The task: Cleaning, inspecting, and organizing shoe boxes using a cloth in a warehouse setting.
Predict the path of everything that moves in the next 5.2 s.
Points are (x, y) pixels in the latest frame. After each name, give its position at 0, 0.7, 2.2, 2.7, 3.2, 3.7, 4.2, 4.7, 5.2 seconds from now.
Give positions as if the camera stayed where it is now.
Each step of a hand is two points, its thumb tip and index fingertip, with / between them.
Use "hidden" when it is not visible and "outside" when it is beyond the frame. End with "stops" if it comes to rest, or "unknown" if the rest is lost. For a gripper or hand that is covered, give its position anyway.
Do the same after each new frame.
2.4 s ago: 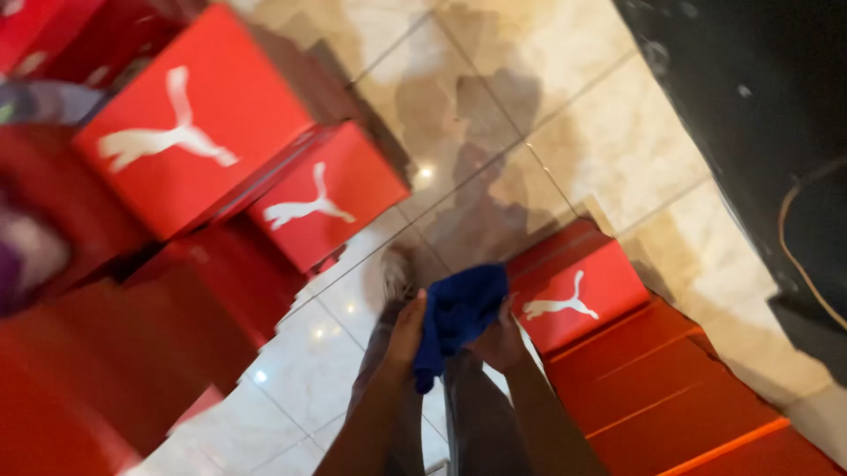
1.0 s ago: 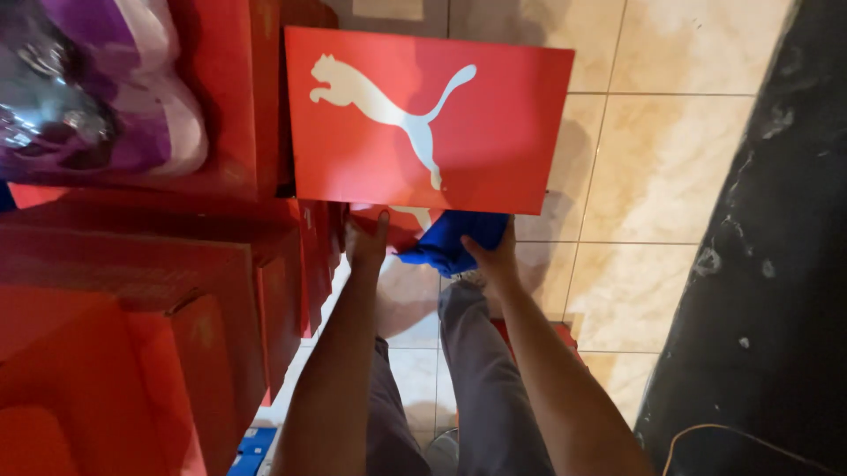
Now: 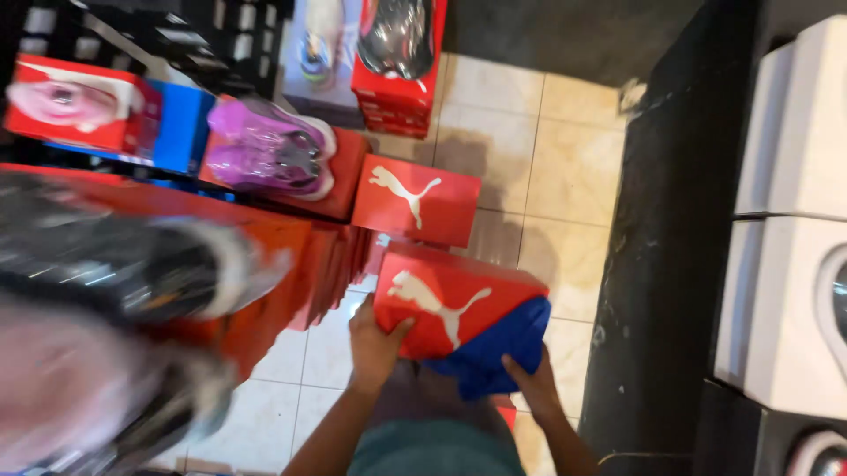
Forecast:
blue cloth: (503, 350) (484, 206) (425, 215) (404, 213) (407, 202) (406, 195) (443, 122) (436, 133) (409, 198)
red Puma shoe box: (457, 307) (428, 205) (431, 187) (430, 185) (428, 182) (429, 177) (429, 184) (431, 180) (433, 167)
left hand: (412, 318)/(387, 299) (404, 236)/(380, 251) (419, 243)/(410, 259) (405, 234)/(394, 247) (401, 218)/(396, 237) (404, 213)/(396, 231) (398, 213)/(396, 234) (398, 212)/(398, 233) (395, 226)/(397, 241)
right hand: (505, 356)/(523, 335) (482, 199)/(489, 171) (424, 229)/(390, 223) (390, 241)/(369, 235) (398, 223)/(375, 230) (398, 213)/(377, 217) (434, 139)/(414, 141) (417, 142)/(404, 135) (399, 212)/(370, 214)

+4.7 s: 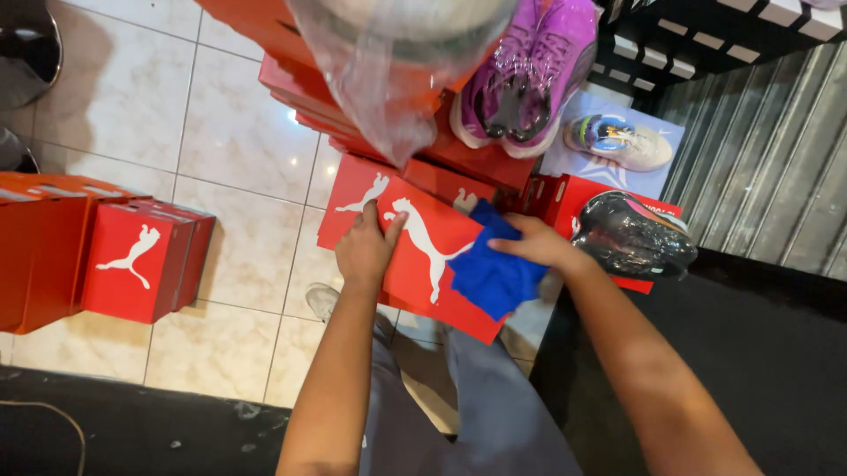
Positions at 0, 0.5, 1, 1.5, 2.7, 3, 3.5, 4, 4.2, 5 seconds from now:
blue cloth: (496, 268) (421, 230) (406, 244) (401, 244) (433, 257) (529, 285) (485, 305) (528, 380) (507, 345) (385, 289)
red Puma shoe box: (441, 262) (458, 268) (458, 258) (457, 260) (462, 265) (452, 249) (448, 255) (451, 254) (447, 248) (425, 255)
left hand: (404, 214)/(375, 208) (385, 208)/(365, 205) (377, 203)/(367, 191) (387, 203)/(389, 199) (389, 216)/(389, 214) (404, 209)/(399, 202) (397, 213)/(395, 208) (388, 202)/(387, 194) (375, 199)/(358, 187) (369, 294)/(359, 278)
right hand: (489, 246)/(497, 227) (404, 214)/(404, 175) (393, 244)/(397, 198) (380, 250)/(381, 201) (396, 273)/(403, 229) (492, 291)/(535, 249) (498, 281)/(509, 262) (513, 371)/(505, 367) (527, 354)/(515, 346) (433, 272)/(447, 202)

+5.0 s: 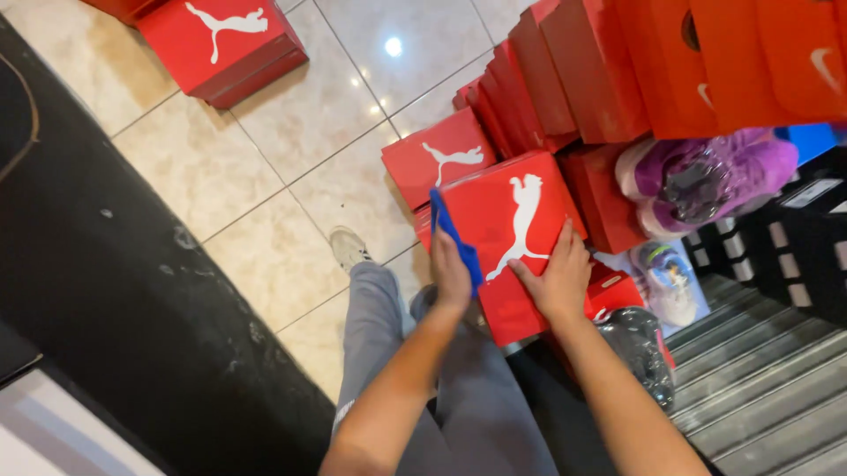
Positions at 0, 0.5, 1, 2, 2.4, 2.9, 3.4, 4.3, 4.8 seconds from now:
blue cloth: (455, 243) (466, 269) (472, 295) (458, 236) (490, 345) (639, 246) (630, 251) (625, 244) (624, 200)
red Puma shoe box: (513, 245) (523, 243) (524, 241) (527, 242) (528, 260) (568, 250) (566, 242) (576, 240) (587, 239)
left hand: (442, 236)/(440, 217) (466, 275)/(466, 262) (473, 302)/(473, 290) (454, 231)/(456, 222) (488, 325)/(499, 310) (670, 304)/(683, 273) (653, 300)/(677, 284) (640, 286)/(662, 279) (642, 252)/(674, 221)
right hand: (509, 263)/(570, 219) (513, 255)/(578, 218) (512, 253)/(578, 218) (515, 254)/(581, 220) (560, 263)/(578, 225) (662, 353)/(696, 280) (666, 351)/(679, 277) (685, 345)/(683, 266) (691, 344)/(691, 259)

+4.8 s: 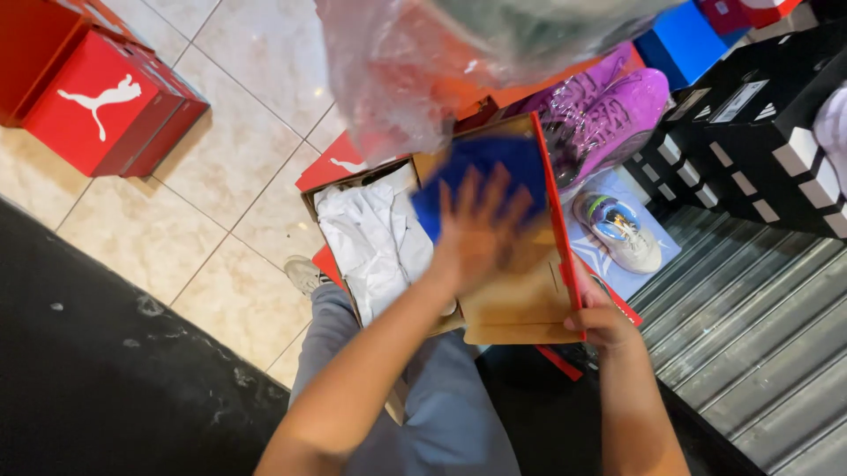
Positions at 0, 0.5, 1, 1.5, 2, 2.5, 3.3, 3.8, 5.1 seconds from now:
blue cloth: (482, 185) (479, 170) (467, 175) (407, 333) (347, 358) (382, 324) (173, 407) outside outside
red Puma shoe box: (439, 241) (443, 239) (450, 244) (451, 269) (425, 257) (432, 252) (284, 217) (18, 102) (116, 150)
left hand: (518, 234)/(534, 195) (513, 211)/(529, 175) (503, 205)/(508, 168) (397, 348)/(405, 329) (360, 313)/(350, 296) (384, 276)/(381, 271) (150, 361)/(173, 354) outside outside/(11, 157)
right hand: (564, 330)/(551, 235) (569, 322)/(552, 231) (574, 322)/(557, 233) (531, 387)/(555, 301) (385, 364)/(389, 309) (447, 301)/(462, 271) (333, 340)/(319, 311) outside (57, 76)/(99, 68)

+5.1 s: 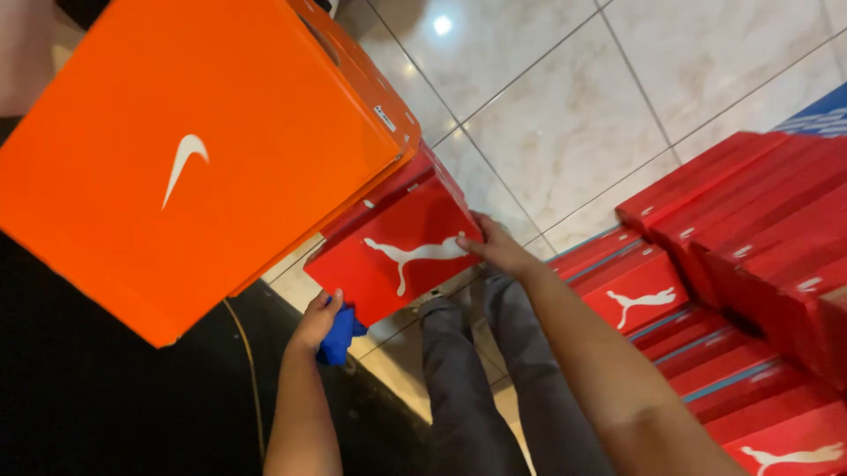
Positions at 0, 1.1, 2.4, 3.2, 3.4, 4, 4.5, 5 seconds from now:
blue cloth: (340, 335) (317, 326) (539, 369) (554, 323) (544, 318) outside outside outside
red Puma shoe box: (397, 251) (381, 227) stops
red Puma shoe box: (633, 296) (633, 296) (633, 296) (602, 286) (598, 279) outside outside outside
left hand: (345, 291)/(344, 284) (320, 282)/(302, 284) (565, 341)/(561, 344) (565, 285)/(545, 282) (556, 278)/(539, 276) outside/(642, 449) outside outside
right hand: (449, 241)/(459, 212) (458, 207)/(466, 193) (613, 331)/(619, 323) (625, 275)/(646, 259) (636, 269)/(647, 260) outside outside outside

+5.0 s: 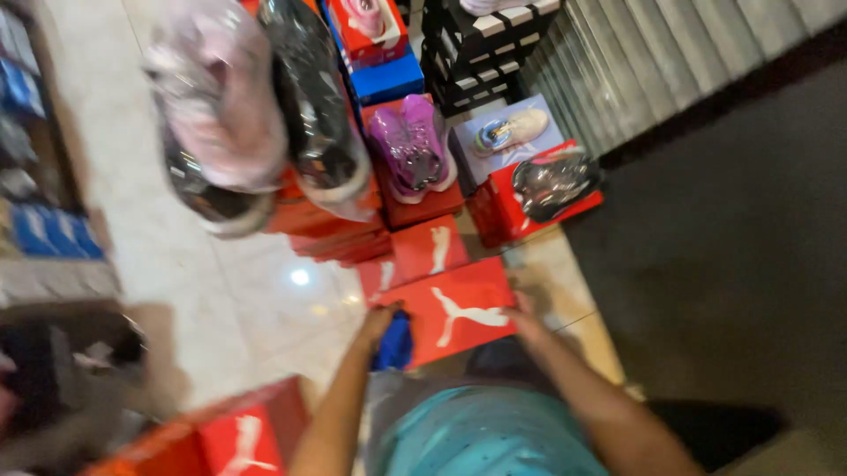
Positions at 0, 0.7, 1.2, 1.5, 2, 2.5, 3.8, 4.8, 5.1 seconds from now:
blue cloth: (393, 342) (484, 285) (450, 286) (456, 304) (439, 291) (420, 274) (453, 264) (427, 284) (484, 282)
red Puma shoe box: (450, 312) (458, 289) (460, 292) (460, 287) (463, 286) (464, 295) (466, 298) (465, 285) (459, 285)
left hand: (410, 307)/(405, 311) (477, 285)/(467, 273) (410, 302)/(399, 300) (413, 299)/(400, 293) (406, 300)/(403, 293) (425, 291)/(402, 296) (424, 294)/(404, 302) (403, 291)/(401, 286) (406, 284)/(404, 278)
right hand: (495, 305)/(506, 288) (488, 322)/(481, 273) (456, 318)/(441, 284) (476, 336)/(446, 319) (456, 318)/(427, 305) (402, 271)/(409, 266) (456, 275)/(444, 263) (435, 320)/(412, 288) (495, 317)/(471, 284)

